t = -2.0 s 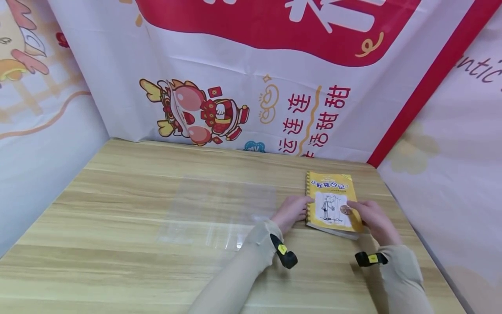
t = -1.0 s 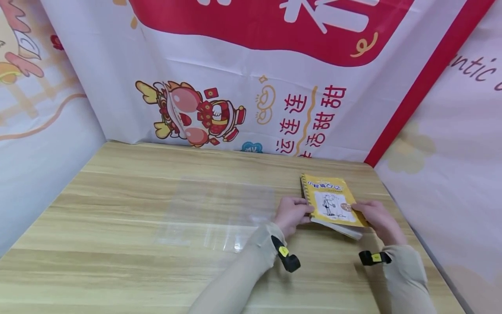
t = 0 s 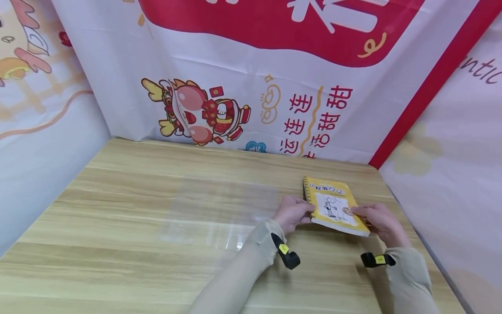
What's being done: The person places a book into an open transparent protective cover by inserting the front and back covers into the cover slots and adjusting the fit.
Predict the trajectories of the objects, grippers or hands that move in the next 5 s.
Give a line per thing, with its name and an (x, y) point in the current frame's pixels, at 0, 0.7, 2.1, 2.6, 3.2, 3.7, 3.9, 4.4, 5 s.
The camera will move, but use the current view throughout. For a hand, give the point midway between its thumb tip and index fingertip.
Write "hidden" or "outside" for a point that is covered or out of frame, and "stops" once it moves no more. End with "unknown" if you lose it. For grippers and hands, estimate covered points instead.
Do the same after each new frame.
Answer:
yellow paperback book: (333, 205) (334, 199) (331, 196) (329, 196) (327, 195) (320, 196) (317, 197) (307, 200) (288, 204)
left hand: (311, 207) (310, 202) (308, 198) (306, 195) (304, 189) (298, 190) (294, 192) (285, 197) (267, 201)
right hand: (347, 210) (348, 203) (342, 201) (341, 201) (337, 201) (331, 202) (327, 202) (317, 206) (299, 210)

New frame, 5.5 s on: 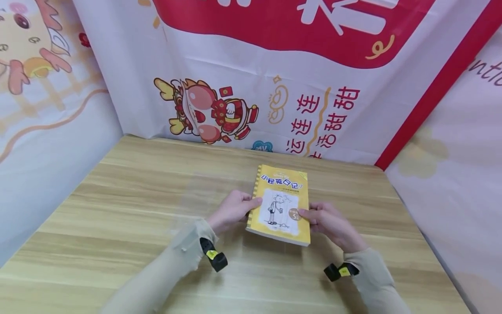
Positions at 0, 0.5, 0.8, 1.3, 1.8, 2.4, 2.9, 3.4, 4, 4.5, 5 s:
yellow paperback book: (280, 203) (266, 205) (260, 205) (254, 207) (254, 211) stops
left hand: (260, 202) (246, 206) (240, 208) (233, 208) (227, 212) (230, 212) (228, 212) (230, 213) (230, 212) (229, 213) (227, 216)
right hand: (292, 209) (278, 211) (272, 210) (270, 213) stops

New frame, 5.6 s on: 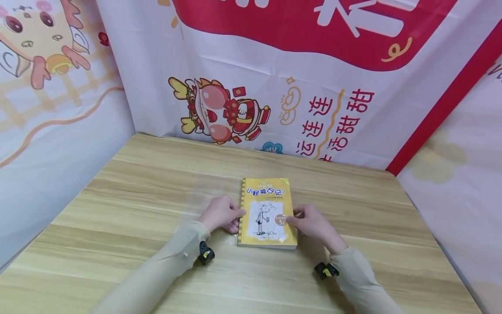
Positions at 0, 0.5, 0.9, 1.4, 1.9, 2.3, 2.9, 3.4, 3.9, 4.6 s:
right hand: (284, 217) (286, 218) (286, 214) (286, 208) (282, 207) (278, 207) (261, 197) (253, 193) (247, 192) (246, 193)

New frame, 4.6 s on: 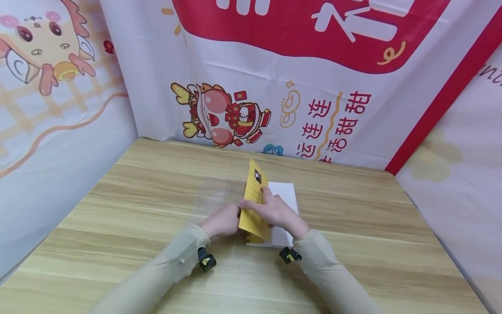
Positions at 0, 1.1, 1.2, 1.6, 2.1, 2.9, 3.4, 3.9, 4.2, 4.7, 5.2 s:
left hand: (246, 222) (222, 209) (223, 211) (222, 210) (220, 211) (219, 212) (218, 210) (218, 207) (218, 207) (221, 211) (223, 212)
right hand: (249, 194) (244, 195) (244, 195) (244, 195) (240, 197) (241, 197) (237, 205) (238, 211) stops

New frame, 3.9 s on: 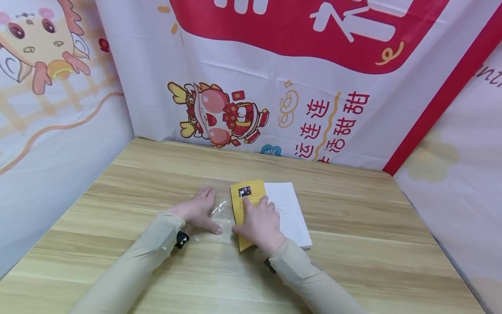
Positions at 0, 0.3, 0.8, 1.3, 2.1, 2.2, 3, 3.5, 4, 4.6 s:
left hand: (215, 208) (215, 208) (218, 212) (220, 213) (225, 213) (225, 212) unknown
right hand: (235, 212) (235, 213) (234, 212) (233, 212) (234, 216) (234, 216) (236, 228) (237, 228) (237, 226) (236, 223)

